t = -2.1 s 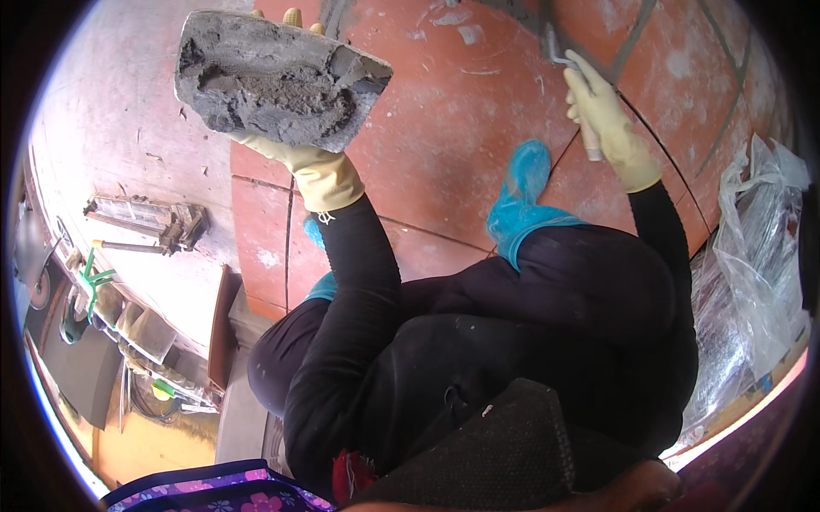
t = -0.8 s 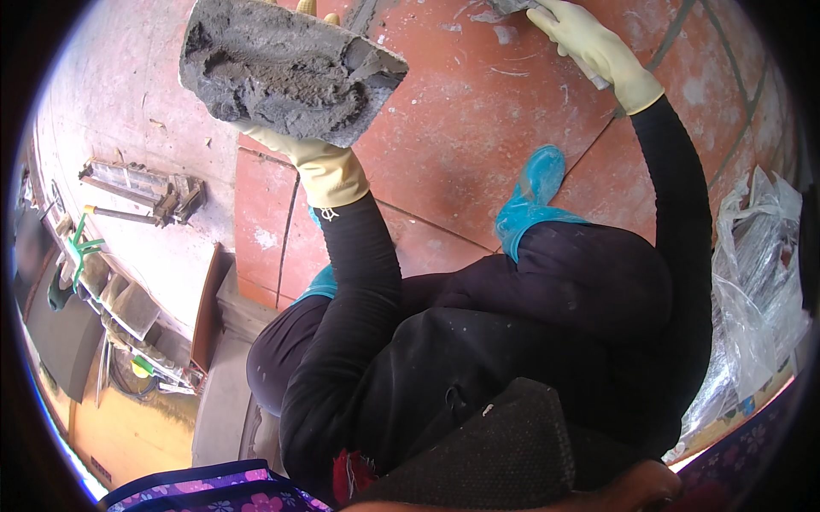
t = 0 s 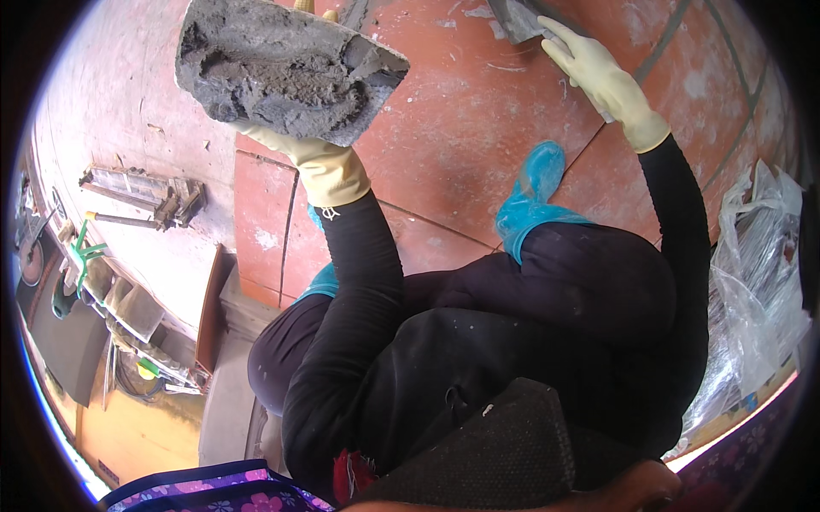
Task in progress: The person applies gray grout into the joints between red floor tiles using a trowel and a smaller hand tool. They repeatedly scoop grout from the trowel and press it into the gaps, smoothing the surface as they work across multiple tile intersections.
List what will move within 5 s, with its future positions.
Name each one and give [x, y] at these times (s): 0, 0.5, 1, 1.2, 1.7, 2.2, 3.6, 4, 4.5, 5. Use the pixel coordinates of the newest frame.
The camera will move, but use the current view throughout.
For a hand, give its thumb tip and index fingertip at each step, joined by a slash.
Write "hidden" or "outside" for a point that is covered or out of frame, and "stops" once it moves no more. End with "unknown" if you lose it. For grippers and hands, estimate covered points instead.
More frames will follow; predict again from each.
small pointed trowel: [529, 26] [526, 25] [510, 13] [505, 21] [520, 22] [528, 24] [509, 24] [504, 5] [515, 14] [528, 9]
right hand: [545, 40]/[541, 18] [547, 46]/[542, 23] [531, 25]/[529, 10] [529, 27]/[518, 14] [547, 32]/[533, 17] [557, 32]/[543, 20] [537, 31]/[524, 17] [525, 7]/outside [540, 23]/outside [553, 10]/outside

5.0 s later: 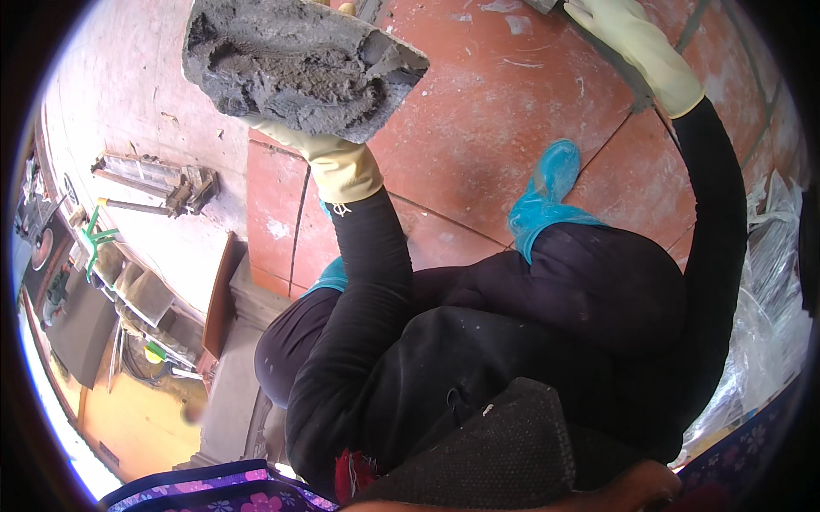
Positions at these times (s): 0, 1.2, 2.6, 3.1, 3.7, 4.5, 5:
small pointed trowel: [546, 5] [587, 28] [592, 35] [623, 61] [553, 16] [624, 65] [617, 55]
right hand: [571, 7]/outside [619, 48]/[609, 25] [620, 55]/[611, 33] [652, 83]/[642, 58] [577, 11]/outside [646, 87]/[638, 63] [639, 81]/[632, 57]

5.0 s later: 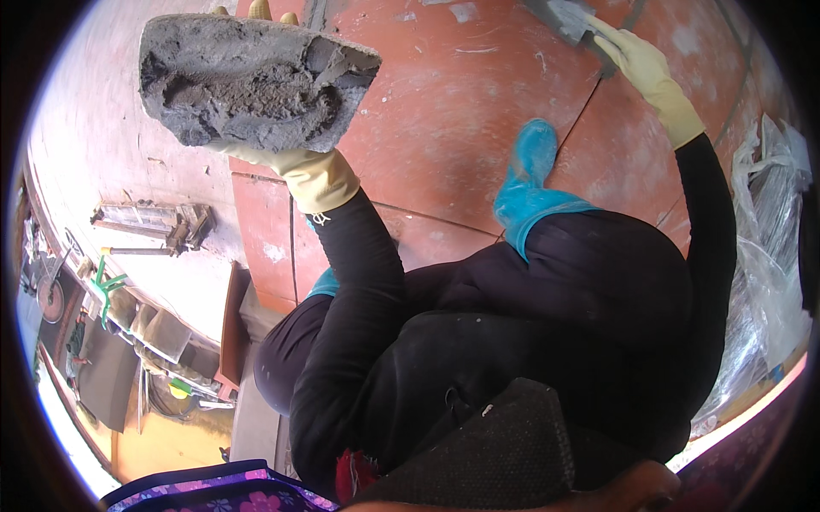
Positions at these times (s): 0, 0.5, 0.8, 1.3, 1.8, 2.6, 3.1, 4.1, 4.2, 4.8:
rectangular grout-covered hawk trowel: [254, 82] [263, 68] [264, 69] [255, 77] [256, 69] [252, 70] [255, 68] [274, 55] stops
small pointed trowel: [575, 22] [616, 66] [629, 69] [591, 45] [636, 91] [636, 96] [644, 124] [621, 112] [622, 119] outside
left hand: [182, 135]/[197, 31] [190, 115]/[215, 10] [184, 150]/[211, 12] [183, 117]/[200, 20] [183, 118]/[217, 11] [180, 116]/[207, 11] [181, 86]/[209, 14] [170, 111]/outside [173, 117]/outside [211, 111]/[242, 32]
right hand: [603, 43]/[592, 20] [640, 88]/[632, 67] [652, 95]/[647, 71] [619, 64]/[608, 42] [657, 116]/[651, 95] [657, 119]/[652, 98] [650, 155]/[659, 139] [625, 147]/[631, 130] [617, 154]/[630, 136] [561, 55]/[572, 24]

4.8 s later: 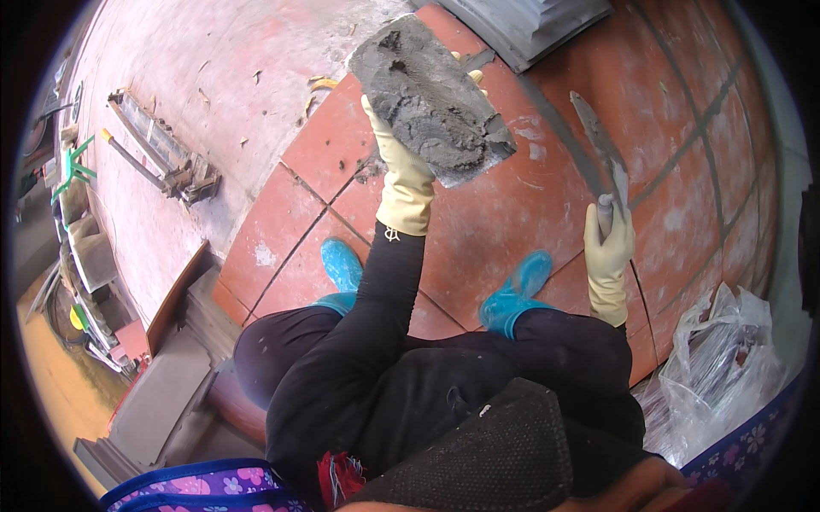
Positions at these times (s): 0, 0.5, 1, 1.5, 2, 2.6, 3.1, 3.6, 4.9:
rectangular grout-covered hawk trowel: [429, 100] [438, 102] [449, 108] [458, 111] [477, 119] [474, 113] [448, 120] [458, 115] [471, 116]
small pointed trowel: [610, 164] [572, 180] [557, 180] [550, 180] [635, 224] [694, 168] [689, 164] [684, 160] hidden
left hand: [358, 98]/[415, 61] [360, 98]/[423, 63] [385, 97]/[445, 70] [397, 97]/[450, 73] [426, 96]/[478, 64] [441, 87]/[464, 63] [420, 90]/[424, 71] [424, 92]/[440, 69] [423, 94]/[466, 61]
right hand: [593, 209]/[610, 192] [592, 216]/[599, 201] [586, 212]/[588, 192] [566, 217]/[575, 201] [594, 239]/[606, 226] [691, 189]/[696, 187] [696, 167]/[701, 164] [688, 174]/[691, 173] [700, 167]/[699, 170]

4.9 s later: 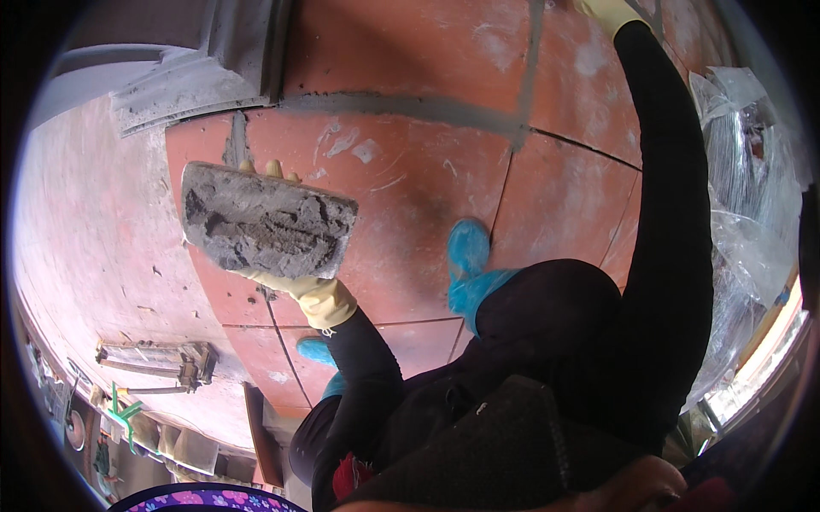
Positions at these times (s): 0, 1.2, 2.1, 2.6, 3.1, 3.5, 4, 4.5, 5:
rectangular grout-covered hawk trowel: [266, 221] [260, 218] [268, 221] [270, 221] [281, 213] [288, 209] [321, 189] [312, 184] [303, 188]
small pointed trowel: hidden [420, 159] [367, 214] [395, 164] [400, 180] [378, 200] [422, 185] [546, 62] [552, 0]
left hand: [215, 266]/[219, 183] [207, 271]/[234, 181] [220, 259]/[244, 185] [217, 268]/[237, 192] [225, 253]/[255, 183] [228, 244]/[264, 173] [250, 213]/[291, 151] [247, 217]/[272, 161] [239, 220]/[272, 155]
right hand: outside [476, 203]/[452, 174] [441, 235]/[406, 199] [454, 184]/[454, 187] [457, 192]/[461, 198] [426, 212]/[434, 225] [454, 211]/[452, 230] [548, 108]/[527, 112] [554, 9]/[547, 8]

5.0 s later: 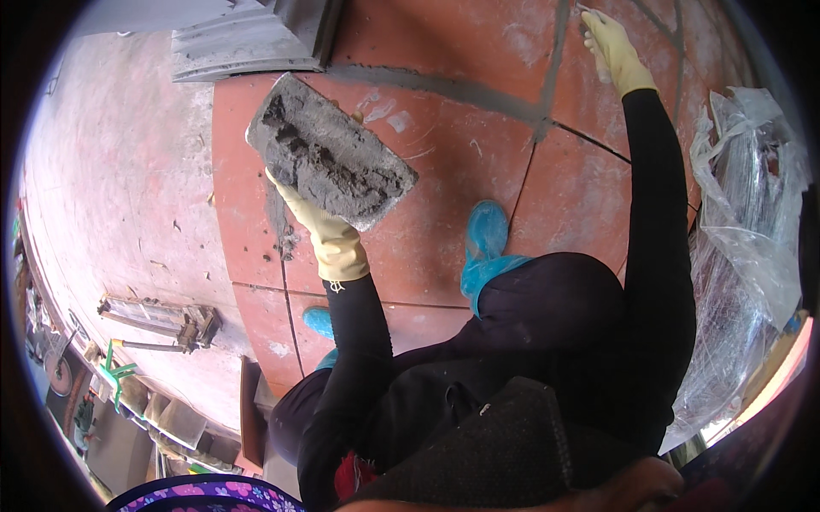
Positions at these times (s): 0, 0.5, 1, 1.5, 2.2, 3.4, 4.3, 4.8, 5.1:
rectangular grout-covered hawk trowel: [329, 151] [327, 154] [320, 153] [320, 160] [308, 163] [311, 157] [312, 166] [299, 170] [298, 170]
small pointed trowel: [582, 8] [571, 11] [574, 39] [571, 7] [581, 37] [567, 60] [565, 48] [566, 46] [568, 80]
left hand: [264, 171]/[303, 118] [268, 172]/[300, 122] [253, 173]/[293, 114] [255, 183]/[292, 126] [237, 183]/[280, 117] [239, 182]/[282, 112] [239, 190]/[281, 120] [230, 194]/[270, 124] [224, 202]/[266, 123]
right hand: [583, 16]/[577, 15] [577, 16]/[581, 17] [585, 55]/[591, 52] [578, 14]/[578, 14] [595, 54]/[593, 58] [580, 87]/[580, 80] [575, 69]/[572, 65] [577, 70]/[580, 67] [585, 102]/[587, 97]

